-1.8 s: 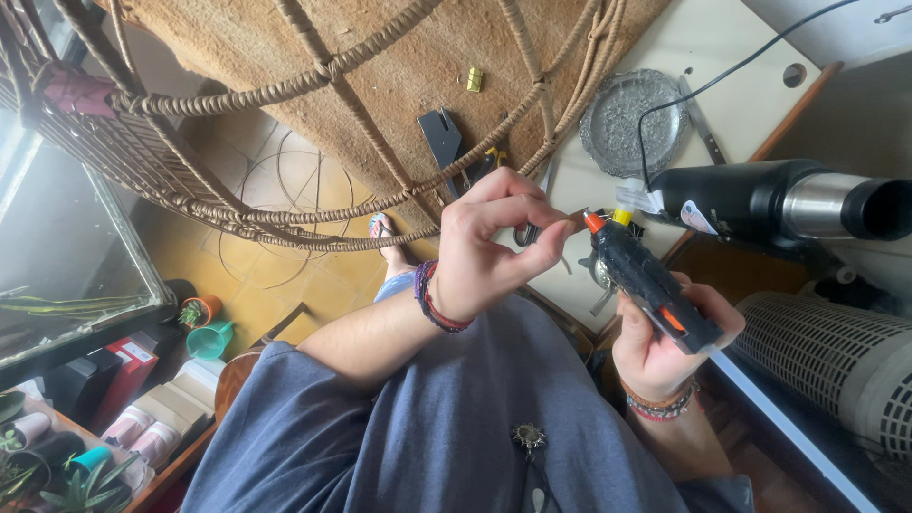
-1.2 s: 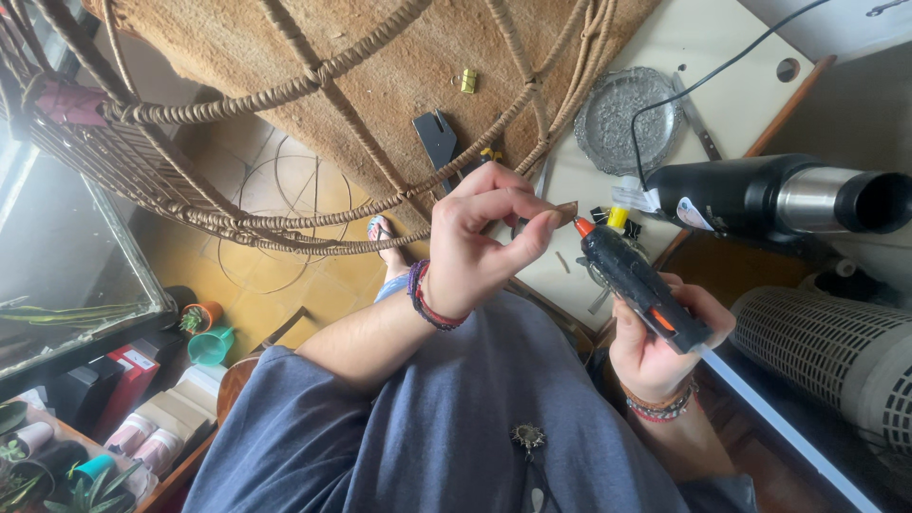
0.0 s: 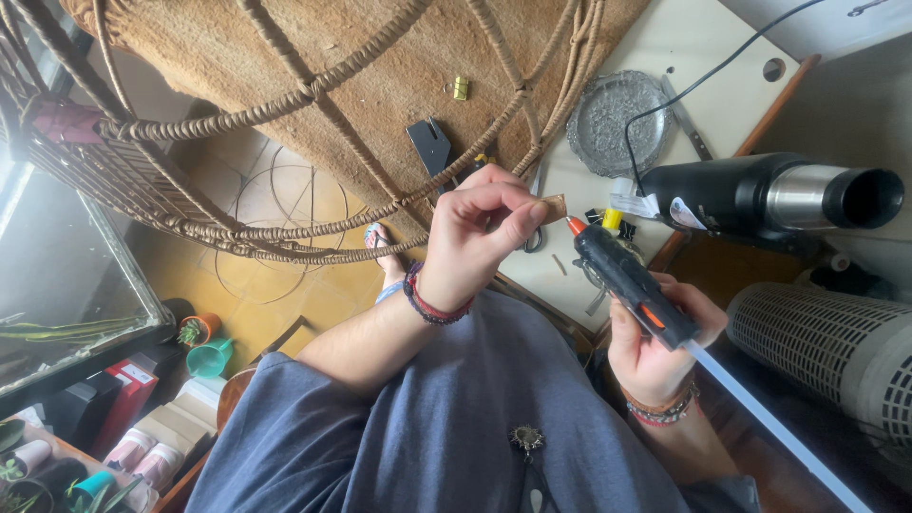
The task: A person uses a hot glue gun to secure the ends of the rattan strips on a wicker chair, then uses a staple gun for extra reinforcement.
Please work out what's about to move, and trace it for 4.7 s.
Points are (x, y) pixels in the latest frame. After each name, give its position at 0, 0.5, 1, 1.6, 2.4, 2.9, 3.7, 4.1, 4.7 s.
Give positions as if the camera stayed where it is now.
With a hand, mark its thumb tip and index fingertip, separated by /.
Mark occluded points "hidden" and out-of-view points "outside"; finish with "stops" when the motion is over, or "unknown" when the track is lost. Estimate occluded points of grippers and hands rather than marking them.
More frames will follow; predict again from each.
black and orange hot glue gun: (630, 282) (629, 256) (568, 167) (588, 150) (583, 165) (578, 176) stops
small brown paper piece: (553, 207) (544, 196) (531, 185) (431, 216) outside hidden hidden hidden hidden
loose tan rattan strand: hidden hidden hidden hidden (68, 139) (14, 321) outside outside outside
left hand: (545, 208)/(544, 216) (532, 192)/(532, 218) (523, 186)/(524, 199) (425, 218)/(428, 228) outside outside outside outside outside
right hand: (620, 296)/(669, 286) (617, 279)/(674, 263) (588, 170)/(590, 164) (601, 159)/(601, 167) (58, 129)/(58, 99) (2, 299)/outside (5, 290)/(14, 306) (4, 286)/(23, 308) outside/(6, 289)

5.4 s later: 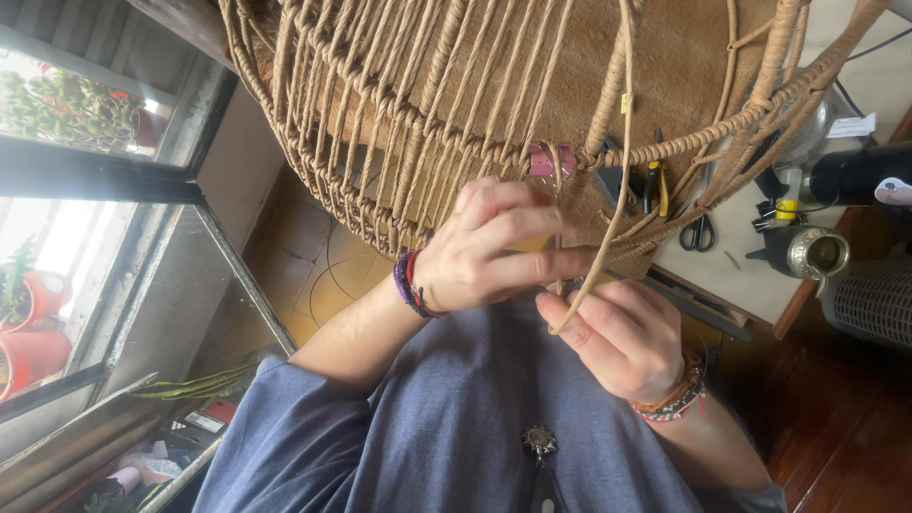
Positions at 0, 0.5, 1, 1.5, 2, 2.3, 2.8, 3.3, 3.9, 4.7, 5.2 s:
small brown paper piece: hidden (545, 266) (591, 264) hidden hidden hidden hidden (513, 268) (513, 268) (565, 255) (573, 254)
black-handled scissors: (698, 227) (698, 227) (698, 227) (698, 227) (698, 227) (700, 213) (765, 242) (747, 316) (717, 290) (618, 332) (657, 248)
loose tan rattan strand: (556, 329) (555, 324) (552, 317) (607, 319) hidden hidden hidden (594, 279) (594, 279) (557, 326) (552, 319)
left hand: (551, 279)/(587, 262) (554, 286)/(547, 265) (565, 281)/(556, 239) (571, 288)/(599, 265) (704, 271)/(713, 259) (706, 251)/(709, 249) (773, 265)/(774, 270) (781, 401)/(769, 386) (528, 356)/(502, 303) (560, 285)/(550, 253) (560, 281)/(556, 247)
right hand: (550, 318)/(535, 297) (548, 306)/(534, 295) (553, 296)/(543, 294) (608, 346)/(615, 307) (801, 366)/(795, 354) (840, 376)/(834, 359) (808, 338)/(792, 317) (723, 327)/(703, 286) (631, 345)/(663, 266) (543, 334)/(585, 308) (569, 253)/(621, 237)

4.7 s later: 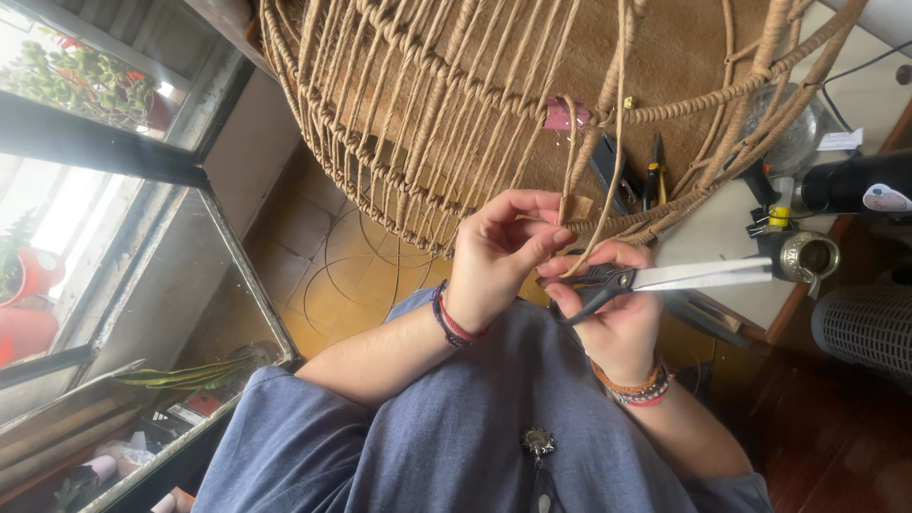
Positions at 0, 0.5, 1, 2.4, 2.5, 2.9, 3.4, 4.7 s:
black and orange hot glue gun: (757, 180) (757, 180) (757, 180) (757, 180) (757, 180) (757, 180) (757, 180) (753, 150)
small brown paper piece: (577, 207) (585, 206) (596, 211) (592, 217) (593, 217) (591, 217) hidden hidden
black-handled scissors: (627, 281) (667, 197) (700, 222) (596, 248) (596, 248) (598, 248) (695, 254) (713, 219)
loose tan rattan strand: (567, 275) (563, 269) (564, 269) (583, 267) (584, 267) (583, 266) hidden hidden
left hand: (572, 234)/(562, 205) (571, 232)/(568, 201) (575, 234)/(575, 197) (583, 233)/(582, 205) (582, 233)/(582, 205) (585, 235)/(584, 205) (635, 281)/(681, 243) (712, 241)/(718, 230)
right hand: (552, 286)/(595, 260) (582, 204)/(632, 188) (619, 245)/(651, 218) (560, 280)/(574, 273) (559, 276)/(575, 275) (556, 280)/(573, 272) (660, 286)/(692, 257) (760, 169)/(767, 158)

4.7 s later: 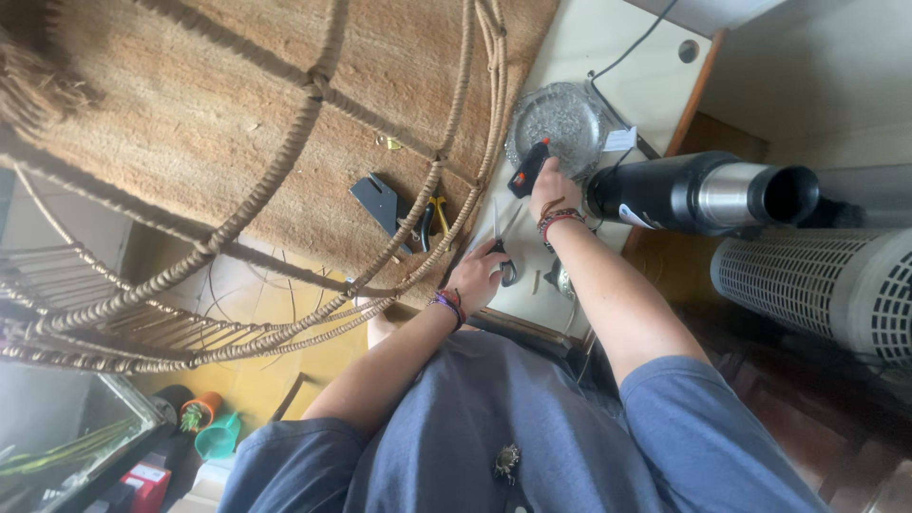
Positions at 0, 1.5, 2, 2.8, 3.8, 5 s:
black and orange hot glue gun: (530, 168) (579, 195) outside outside (5, 468) outside
left hand: (501, 272)/(509, 257) (427, 444)/(441, 428) outside outside (80, 443)/(97, 386) (41, 479)/(51, 434)
right hand: (543, 187)/(550, 173) (568, 211)/(600, 197) (410, 460)/(438, 415) (148, 465)/(188, 442) (141, 422)/(167, 392) (128, 498)/(159, 440)

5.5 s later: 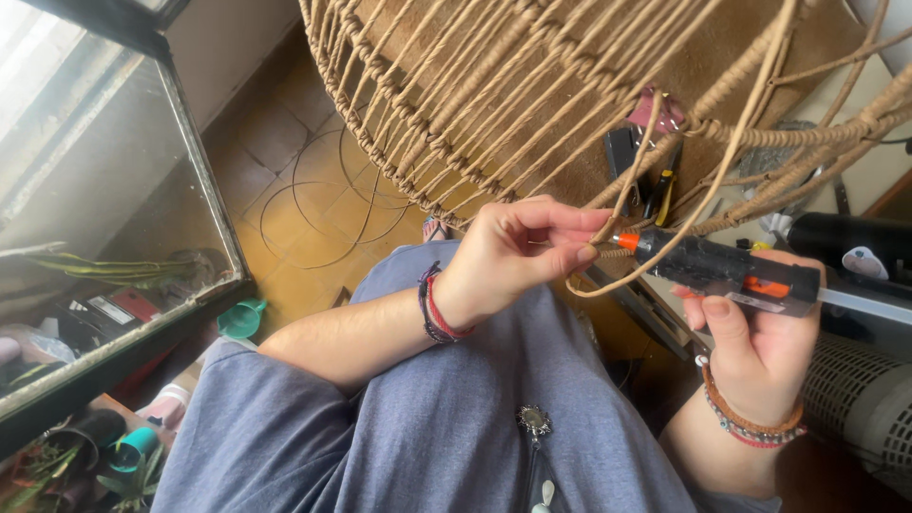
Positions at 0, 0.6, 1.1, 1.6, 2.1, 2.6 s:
black and orange hot glue gun: (724, 271) (711, 272) (711, 273) (717, 263) (701, 269) (699, 278)
right hand: (714, 297)/(754, 273) (705, 296)/(745, 273) (705, 295)/(743, 276) (707, 287)/(751, 272) (702, 294)/(730, 275) (700, 302)/(732, 277)

